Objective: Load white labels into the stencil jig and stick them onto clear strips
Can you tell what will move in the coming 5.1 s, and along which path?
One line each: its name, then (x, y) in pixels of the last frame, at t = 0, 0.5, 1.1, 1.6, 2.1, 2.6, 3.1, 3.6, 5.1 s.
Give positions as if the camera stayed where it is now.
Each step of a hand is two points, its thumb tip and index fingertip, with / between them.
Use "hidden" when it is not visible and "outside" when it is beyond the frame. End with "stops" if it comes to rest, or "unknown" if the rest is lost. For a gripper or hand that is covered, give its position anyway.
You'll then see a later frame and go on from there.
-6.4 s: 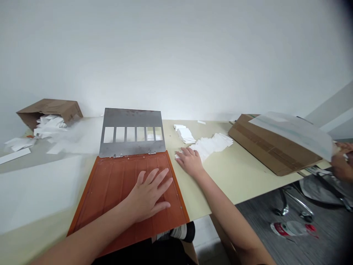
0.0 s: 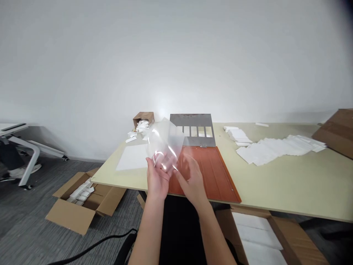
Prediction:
clear plastic backing sheet: (165, 146) (163, 148) (161, 145) (167, 186) (175, 198) (176, 204) (176, 201) (169, 224) (175, 197)
left hand: (147, 156)/(158, 152) (175, 166)/(175, 161) (171, 172)/(169, 163) (163, 177)/(163, 158) (170, 182)/(173, 164) (171, 186)/(173, 168) (166, 179)/(173, 174) (168, 177)/(170, 177) (182, 175)/(186, 178)
right hand: (177, 170)/(183, 155) (179, 168)/(181, 160) (174, 170)/(171, 159) (170, 172)/(164, 166) (181, 175)/(170, 174) (182, 178)/(173, 177) (183, 178)/(184, 181) (175, 191)/(168, 179) (182, 181)/(184, 178)

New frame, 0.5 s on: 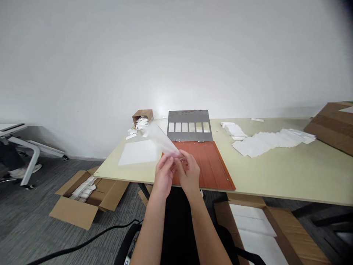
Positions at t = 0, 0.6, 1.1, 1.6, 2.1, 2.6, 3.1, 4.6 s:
clear plastic backing sheet: (163, 141) (160, 138) (167, 174) (174, 183) (175, 188) (175, 185) (169, 204) (174, 182)
left hand: (173, 157)/(174, 154) (170, 162)/(168, 156) (163, 166)/(163, 149) (169, 170)/(171, 154) (170, 173)/(171, 158) (166, 167)/(172, 163) (167, 166)/(169, 166) (180, 164)/(184, 167)
right hand: (177, 160)/(179, 153) (172, 161)/(170, 152) (169, 162)/(164, 158) (179, 164)/(170, 164) (180, 166)/(172, 166) (181, 167)/(182, 170) (174, 177)/(167, 166) (180, 169)/(182, 167)

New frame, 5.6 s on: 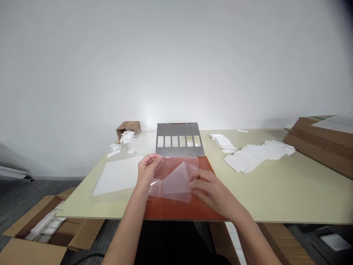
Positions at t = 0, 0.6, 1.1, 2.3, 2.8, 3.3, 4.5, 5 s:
clear plastic backing sheet: (168, 177) (153, 168) (133, 170) (137, 168) stops
clear plastic strip: (183, 181) (194, 182) (207, 190) (205, 182) (210, 190) (215, 187) (211, 181) (208, 178)
clear plastic strip: (172, 185) (186, 189) (197, 191) (195, 178) (197, 168) (194, 144) (201, 179) (199, 178)
clear plastic strip: (157, 188) (156, 179) (146, 173) (150, 172) stops
left hand: (163, 156)/(159, 158) (147, 149)/(143, 149) (118, 162)/(119, 159) (206, 184)/(206, 189) (200, 155)/(200, 159) (193, 127)/(192, 129) (219, 215)/(212, 198) (213, 213)/(205, 197)
right hand: (194, 188)/(190, 193) (213, 195)/(214, 202) (221, 205)/(222, 211) (218, 195)/(216, 199) (219, 204)/(218, 207) (225, 212)/(224, 214) (221, 195)/(214, 189) (217, 191)/(211, 185)

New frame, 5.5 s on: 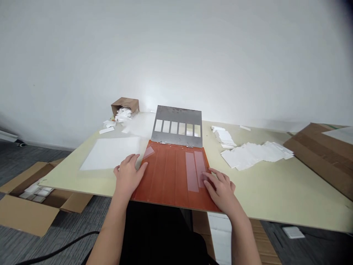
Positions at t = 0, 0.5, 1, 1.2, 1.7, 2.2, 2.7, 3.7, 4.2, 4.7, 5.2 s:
clear plastic backing sheet: (126, 152) (123, 153) (126, 159) (130, 163) (129, 175) (135, 181) (134, 158) (140, 125) stops
clear plastic strip: (142, 156) (141, 156) (142, 158) (145, 156) (146, 165) (152, 178) (161, 167) (164, 185) (166, 189) (168, 193) (174, 183)
left hand: (145, 162)/(141, 156) (149, 153)/(145, 148) (151, 160)/(153, 152) (155, 166)/(158, 160) (159, 170)/(157, 176) (167, 176)/(167, 176) (155, 136)/(156, 146) (147, 127)/(150, 124) (146, 127)/(144, 124) (164, 200)/(167, 181) (178, 187)/(178, 170)
right hand: (207, 180)/(202, 175) (184, 183)/(179, 177) (169, 173)/(166, 165) (165, 165)/(160, 158) (165, 172)/(162, 173) (173, 172)/(169, 174) (171, 176)/(168, 178) (178, 209)/(173, 208) unknown

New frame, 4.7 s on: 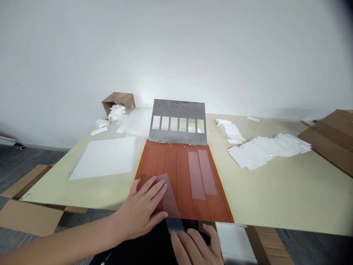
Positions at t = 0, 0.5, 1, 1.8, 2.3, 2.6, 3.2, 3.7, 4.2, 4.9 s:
clear plastic strip: (170, 202) (176, 191) (183, 180) (183, 169) stops
clear plastic sheet with strips: (105, 158) (105, 158) (105, 158) (105, 158) (105, 158) (105, 158) (105, 158) (105, 158) (109, 161) (113, 172)
left hand: (165, 212)/(168, 189) (180, 196)/(180, 174) (188, 181)/(190, 165) (187, 169)/(188, 157) (185, 172)/(186, 160) (185, 173)/(186, 160) (144, 161)/(139, 149) (124, 172)/(118, 164) (115, 173)/(113, 165) (114, 194)/(116, 180)

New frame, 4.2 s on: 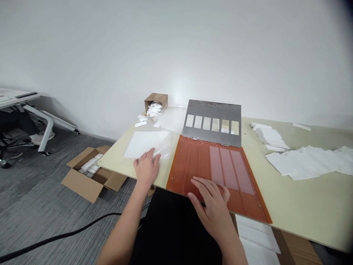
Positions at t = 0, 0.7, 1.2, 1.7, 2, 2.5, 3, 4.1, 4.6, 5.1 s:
clear plastic sheet with strips: (151, 146) (160, 153) (173, 149) (180, 151) (172, 146) (171, 151) (170, 151) (183, 156) (183, 158) (178, 153)
left hand: (158, 155)/(154, 149) (164, 167)/(164, 159) (175, 171)/(176, 169) (180, 170)/(182, 174) (183, 169)/(180, 171) (186, 172)/(183, 172) (188, 173)/(185, 174) (181, 170)/(183, 171) (188, 178)/(184, 161) (181, 172)/(178, 157)
right hand: (192, 192)/(191, 181) (175, 167)/(173, 171) (176, 174)/(172, 171) (176, 175)/(184, 160) (182, 176)/(181, 169) (187, 179)/(183, 170) (191, 178)/(184, 173) (197, 176)/(193, 177) (194, 170)/(191, 173) (190, 168)/(188, 171)

